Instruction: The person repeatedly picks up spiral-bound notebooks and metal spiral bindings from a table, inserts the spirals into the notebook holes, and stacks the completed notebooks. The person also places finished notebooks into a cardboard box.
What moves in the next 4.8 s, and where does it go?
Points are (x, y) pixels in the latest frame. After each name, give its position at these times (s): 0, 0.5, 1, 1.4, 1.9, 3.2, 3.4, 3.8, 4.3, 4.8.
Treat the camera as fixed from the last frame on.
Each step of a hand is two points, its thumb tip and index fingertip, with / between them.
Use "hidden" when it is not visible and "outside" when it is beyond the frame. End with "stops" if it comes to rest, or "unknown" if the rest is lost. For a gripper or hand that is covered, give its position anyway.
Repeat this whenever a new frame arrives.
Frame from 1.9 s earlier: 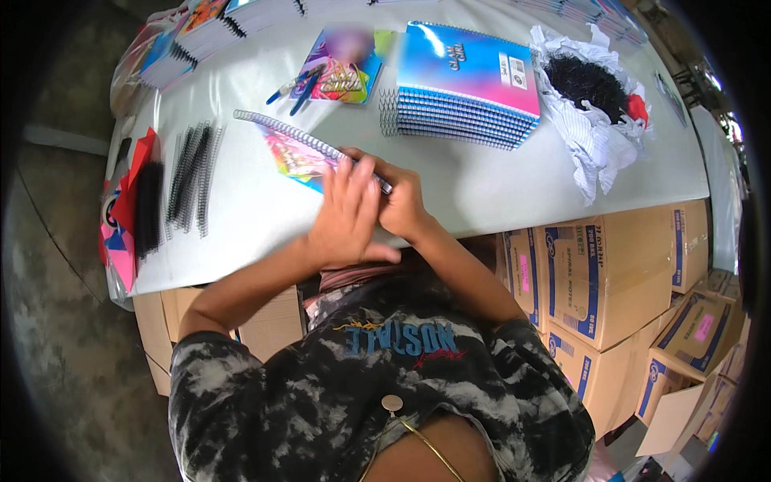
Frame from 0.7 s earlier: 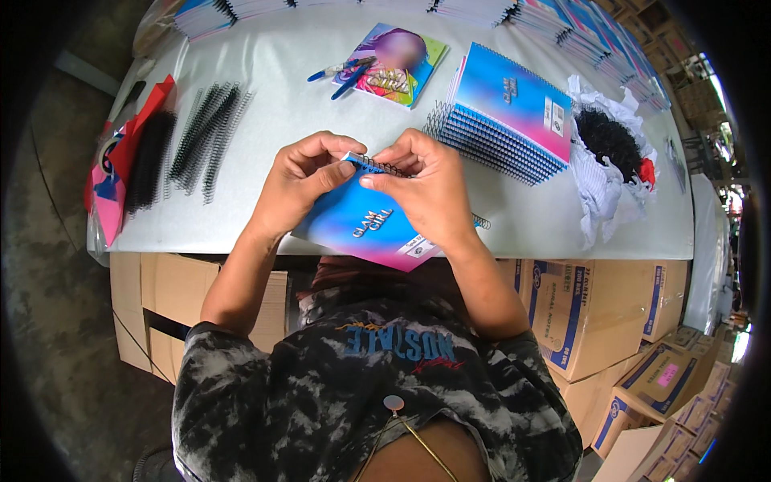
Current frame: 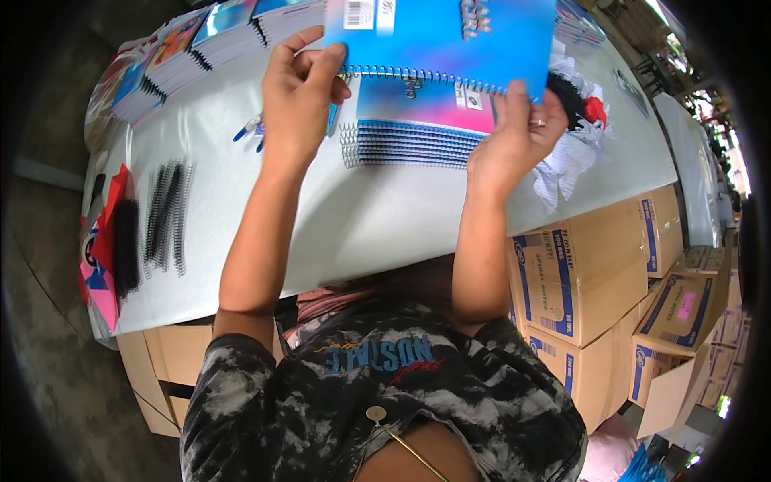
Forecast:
blue and pink Glam Girl notebook: (440, 30) (418, 90) stops
blue and pink Glam Girl notebook: (299, 99) (299, 99) (299, 99) (297, 88) (276, 209) (301, 186) (300, 186) (300, 191) (299, 203) (288, 224)
black spiral coil: (422, 76) (418, 120) stops
black spiral coil: hidden hidden hidden hidden hidden (222, 179) (222, 180) (200, 191) (225, 181) (219, 202)
blue-handled cutting pliers: (252, 130) (241, 128) (257, 128) (219, 150) stops
left hand: (346, 50)/(328, 40) (305, 114)/(301, 98) (290, 114)/(260, 105) (276, 96)/(255, 91) (231, 208)/(216, 183) (213, 176)/(228, 191) (213, 174)/(227, 198) (222, 172)/(218, 162) (248, 188)/(217, 142) (298, 269)/(247, 211)
right hand: (519, 86)/(534, 89) (439, 152)/(482, 138) (364, 205)/(361, 192) (367, 204)/(364, 194) (334, 208)/(331, 172) (351, 179)/(342, 161) (351, 180)/(341, 163) (353, 185)/(341, 168) (352, 201)/(334, 185) (343, 218)/(322, 208)

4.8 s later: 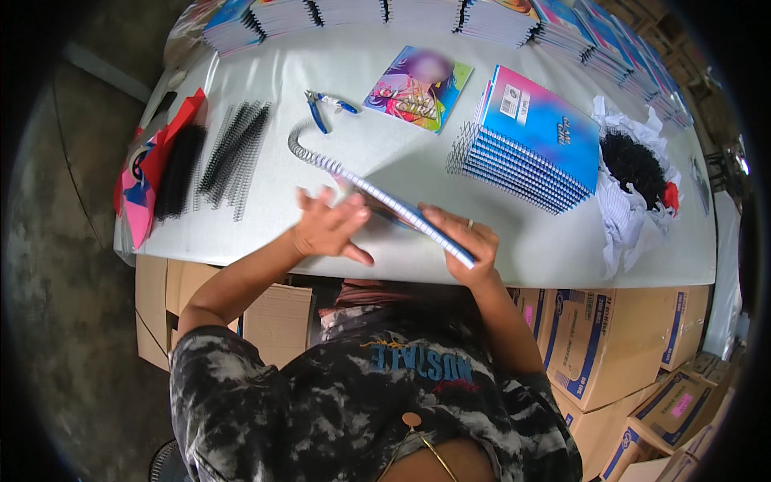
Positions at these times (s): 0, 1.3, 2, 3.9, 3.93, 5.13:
blue and pink Glam Girl notebook: (398, 211) (373, 209) (386, 218) (574, 84) (565, 90) (542, 119)
blue and pink Glam Girl notebook: (419, 88) (419, 88) (419, 88) (419, 88) (419, 88) (408, 105)
black spiral coil: (313, 158) (346, 187) (328, 165) (579, 39) (581, 38) (551, 86)
left hand: (369, 253)/(345, 178) (399, 294)/(401, 227) (428, 278)/(413, 173) (528, 32)/(480, 2) (513, 53)/(478, 26) (421, 101)/(405, 68)
right hand: (442, 221)/(429, 205) (421, 224)/(403, 209) (403, 229)/(395, 203) (654, 200)/(642, 163) (642, 191)/(630, 158) (588, 206)/(615, 204)

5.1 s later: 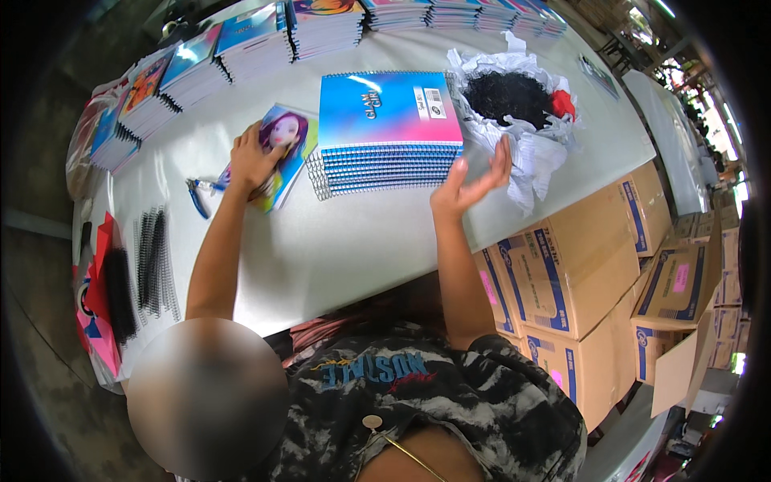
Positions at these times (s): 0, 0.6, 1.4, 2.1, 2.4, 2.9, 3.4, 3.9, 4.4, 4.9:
blue and pink Glam Girl notebook: (275, 154) (310, 315) (286, 242) (289, 233) (287, 232) (287, 239) (287, 245) (288, 244) (281, 256) (275, 271)
black spiral coil: hidden hidden hidden (177, 241) (214, 222) (194, 244) (173, 304) (211, 244) (169, 251) (179, 253)
left hand: (281, 146)/(258, 122) (303, 308)/(314, 278) (197, 255)/(186, 242) (176, 235)/(186, 232) (209, 224)/(218, 237) (213, 242)/(212, 219) (205, 238)/(214, 236) (215, 248)/(208, 232) (261, 267)/(208, 222) (266, 297)/(200, 267)
right hand: (458, 166)/(487, 148) (334, 314)/(317, 307) (324, 247)/(311, 228) (339, 226)/(328, 207) (340, 225)/(328, 207) (338, 228)/(327, 212) (339, 236)/(324, 220) (334, 239)/(320, 224) (335, 248)/(312, 240) (316, 270)/(296, 261)

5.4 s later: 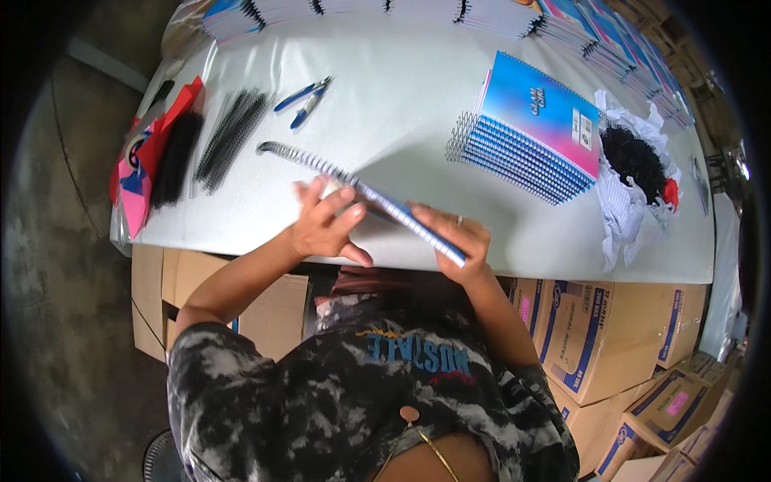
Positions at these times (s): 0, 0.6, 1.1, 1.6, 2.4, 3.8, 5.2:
blue and pink Glam Girl notebook: (388, 206) (391, 202) (371, 208) (376, 179) (327, 165) (551, 109) (544, 103)
black spiral coil: (311, 161) (339, 166) (347, 162) (354, 158) (341, 125) (547, 141) (531, 136)
left hand: (362, 256)/(333, 183) (392, 270)/(377, 187) (409, 263)/(393, 179) (410, 285)/(421, 233) (318, 230)/(296, 158) (496, 95)/(485, 87) (475, 73)/(454, 59)
right hand: (420, 226)/(412, 205) (422, 222)/(409, 205) (404, 215)/(395, 190) (401, 213)/(400, 176) (312, 272)/(305, 150) (590, 163)/(603, 159) (598, 171)/(607, 159)

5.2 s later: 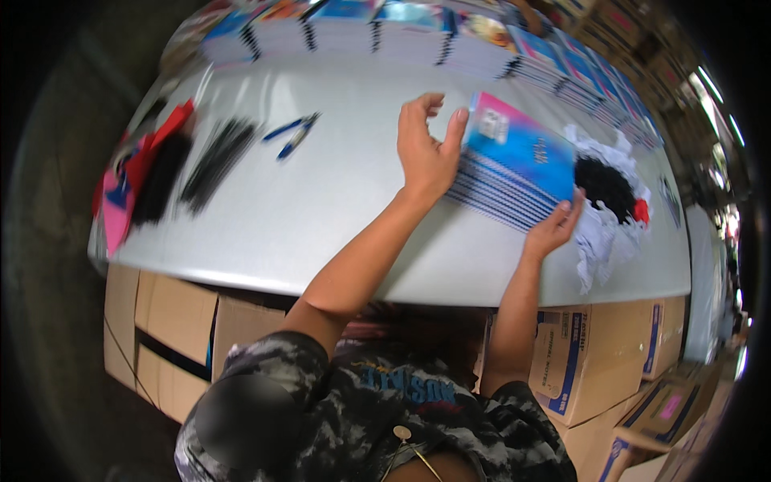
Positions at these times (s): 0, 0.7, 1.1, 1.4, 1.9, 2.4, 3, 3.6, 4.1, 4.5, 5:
plain cardboard box with flaps: (193, 337) (184, 342) (167, 338) (170, 337) stops
blue paper sheet: hidden (138, 337) (138, 337) (183, 342) (72, 243) (104, 179) (123, 61) (130, 155) (114, 186) (131, 161) (136, 164)
blue tape dispenser: (119, 183) (119, 183) (119, 183) (119, 183) (119, 183) (119, 183) (131, 173) (84, 222) (67, 179) (110, 186) (113, 190)
left hand: (457, 115)/(438, 103) (162, 338)/(172, 324) (200, 303)/(181, 294) (224, 346)/(201, 342) (93, 267)/(82, 265) (186, 192)/(183, 160) (133, 190)/(122, 189) (98, 229)/(96, 239) (88, 186)/(84, 198) (125, 191)/(114, 207) (93, 209)/(77, 229)
right hand: (568, 202)/(576, 190) (388, 243)/(398, 214) (187, 288)/(172, 291) (191, 289)/(176, 297) (195, 303)/(180, 303) (188, 197)/(193, 185) (169, 39)/(176, 28) (162, 146)/(160, 142) (145, 158)/(142, 155) (151, 155)/(174, 128) (165, 261)/(155, 230)

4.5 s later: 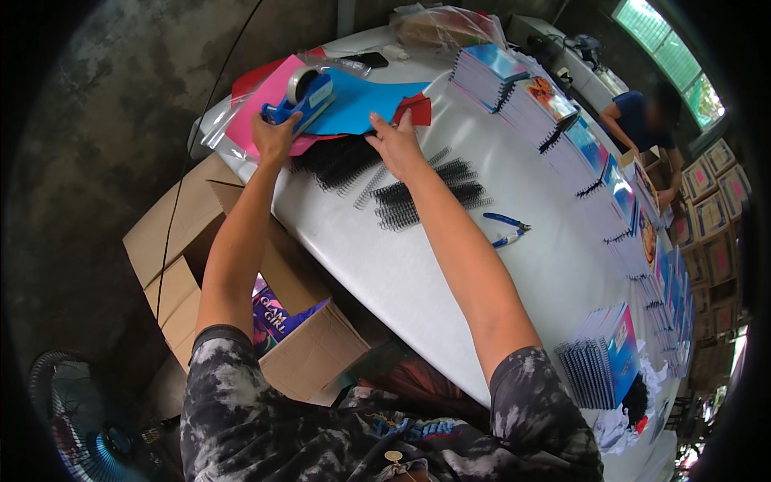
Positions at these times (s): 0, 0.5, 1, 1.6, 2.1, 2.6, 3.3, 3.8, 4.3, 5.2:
plain cardboard box with flaps: (243, 284) (243, 284) (247, 291) (246, 286) (253, 266) (256, 277) (354, 334) (354, 334) (244, 289) (214, 288)
bunch of unbound Glam Girl notebooks: (276, 268) (276, 268) (276, 268) (260, 266) (261, 265) (255, 267) (295, 332) (453, 339) (465, 329) (464, 321)
left hand: (298, 112)/(270, 113) (254, 97)/(214, 96) (273, 274)/(290, 260) (259, 254)/(244, 246) (266, 258)/(260, 255) (255, 268)/(249, 250) (244, 302)/(264, 281) (388, 304)/(376, 282) (241, 236)/(251, 237) (228, 271)/(224, 277)
right hand: (372, 117)/(399, 108) (318, 239)/(328, 198) (314, 282)/(294, 244) (310, 253)/(288, 207) (290, 235)/(271, 199) (285, 237)/(270, 201) (400, 267)/(338, 249) (496, 348)/(485, 330) (506, 338)/(491, 319) (500, 337)/(494, 316)

